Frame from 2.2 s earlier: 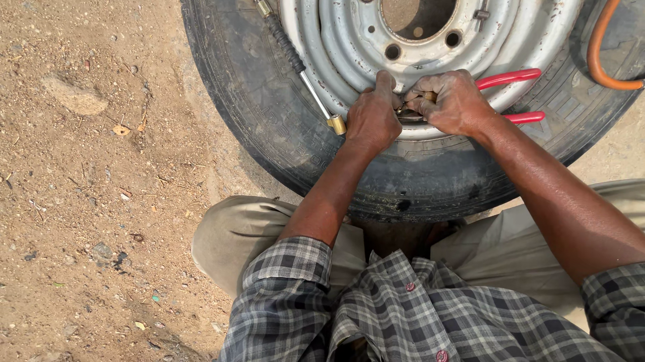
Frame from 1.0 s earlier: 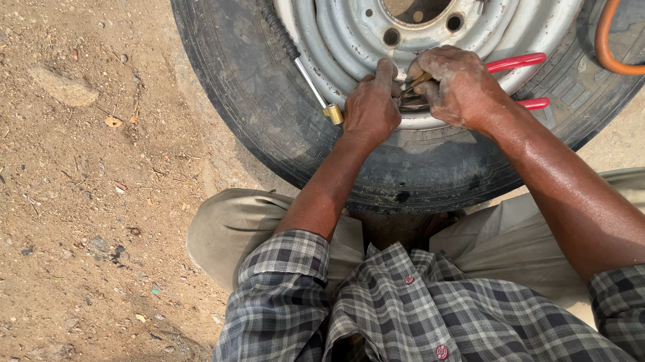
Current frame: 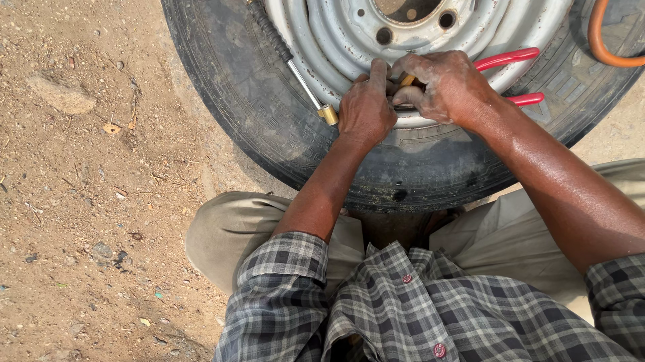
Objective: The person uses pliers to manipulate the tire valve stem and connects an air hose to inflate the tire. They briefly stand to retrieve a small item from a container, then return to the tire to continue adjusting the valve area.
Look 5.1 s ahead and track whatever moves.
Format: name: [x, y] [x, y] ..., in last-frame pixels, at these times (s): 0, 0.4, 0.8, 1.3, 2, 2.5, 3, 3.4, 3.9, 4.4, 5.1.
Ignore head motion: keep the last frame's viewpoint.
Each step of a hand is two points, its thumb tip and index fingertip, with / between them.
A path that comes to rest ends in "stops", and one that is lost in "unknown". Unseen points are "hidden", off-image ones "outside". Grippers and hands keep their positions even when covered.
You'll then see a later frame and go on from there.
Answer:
small valve tool with yellow handle: [406, 80] [407, 76] [403, 86] [401, 88] [404, 78] [402, 85] [402, 82] [401, 79] [400, 76] [400, 75] [391, 80]
right hand: [400, 98]/[398, 71] [407, 85]/[402, 67] [397, 102]/[410, 72] [415, 88]/[407, 77] [405, 88]/[412, 62] [408, 87]/[407, 61] [402, 88]/[412, 68] [398, 89]/[412, 66] [401, 89]/[406, 56] [401, 89]/[406, 61] [395, 75]/[411, 70]

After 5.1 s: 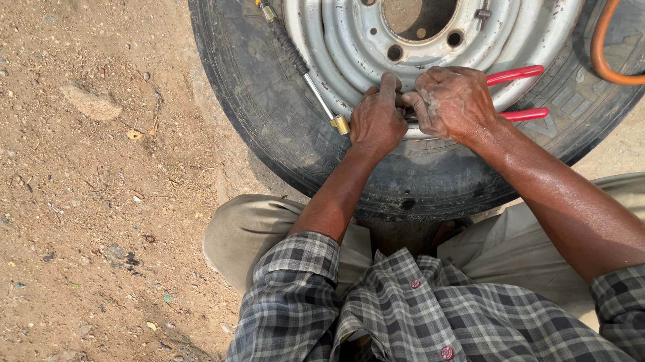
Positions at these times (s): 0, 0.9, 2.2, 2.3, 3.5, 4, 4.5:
small valve tool with yellow handle: [403, 100] [463, 51] [473, 53] stops
yellow air hose with brass-tipped inflator: [294, 56] [294, 56] [294, 56] [315, 48] [317, 56] [420, 41] [422, 30]
red-handled pliers: [476, 100] [476, 100] [476, 104] [475, 102] [502, 119] [517, 115] [522, 114]
left hand: [397, 116]/[396, 86] [395, 114]/[399, 89] [366, 61]/[359, 41] [352, 58]/[341, 40] [331, 34]/[315, 39] outside/[424, 5] outside/[408, 20]
right hand: [408, 96]/[424, 91] [481, 27]/[483, 23] [507, 144]/[473, 104] [506, 138]/[473, 102] [504, 142]/[481, 111] [512, 144]/[483, 98] [507, 152]/[479, 99]

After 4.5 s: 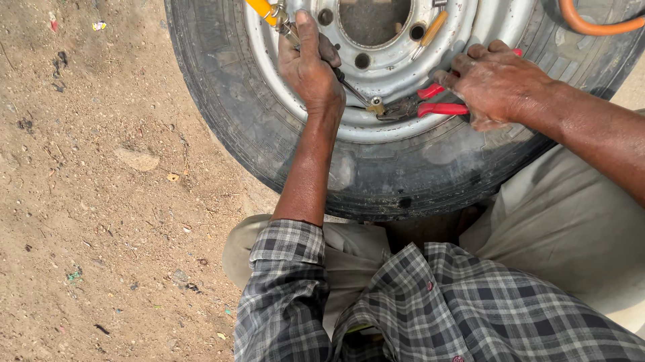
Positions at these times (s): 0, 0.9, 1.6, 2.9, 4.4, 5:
yellow air hose with brass-tipped inflator: [314, 48] [342, 58] [313, 58] [291, 67] stops
red-handled pliers: [440, 99] [434, 96] [430, 95] [417, 93] [417, 91] [419, 89]
left hand: [302, 20]/[317, 34] [342, 18]/[353, 61] [329, 25]/[338, 60] [327, 36]/[331, 61] [329, 35]/[335, 63] [330, 32]/[335, 61]
right hand: [484, 125]/[442, 75] [469, 113]/[429, 75] [468, 117]/[434, 70] [456, 122]/[422, 72] [457, 118]/[425, 72] [458, 118]/[428, 70]

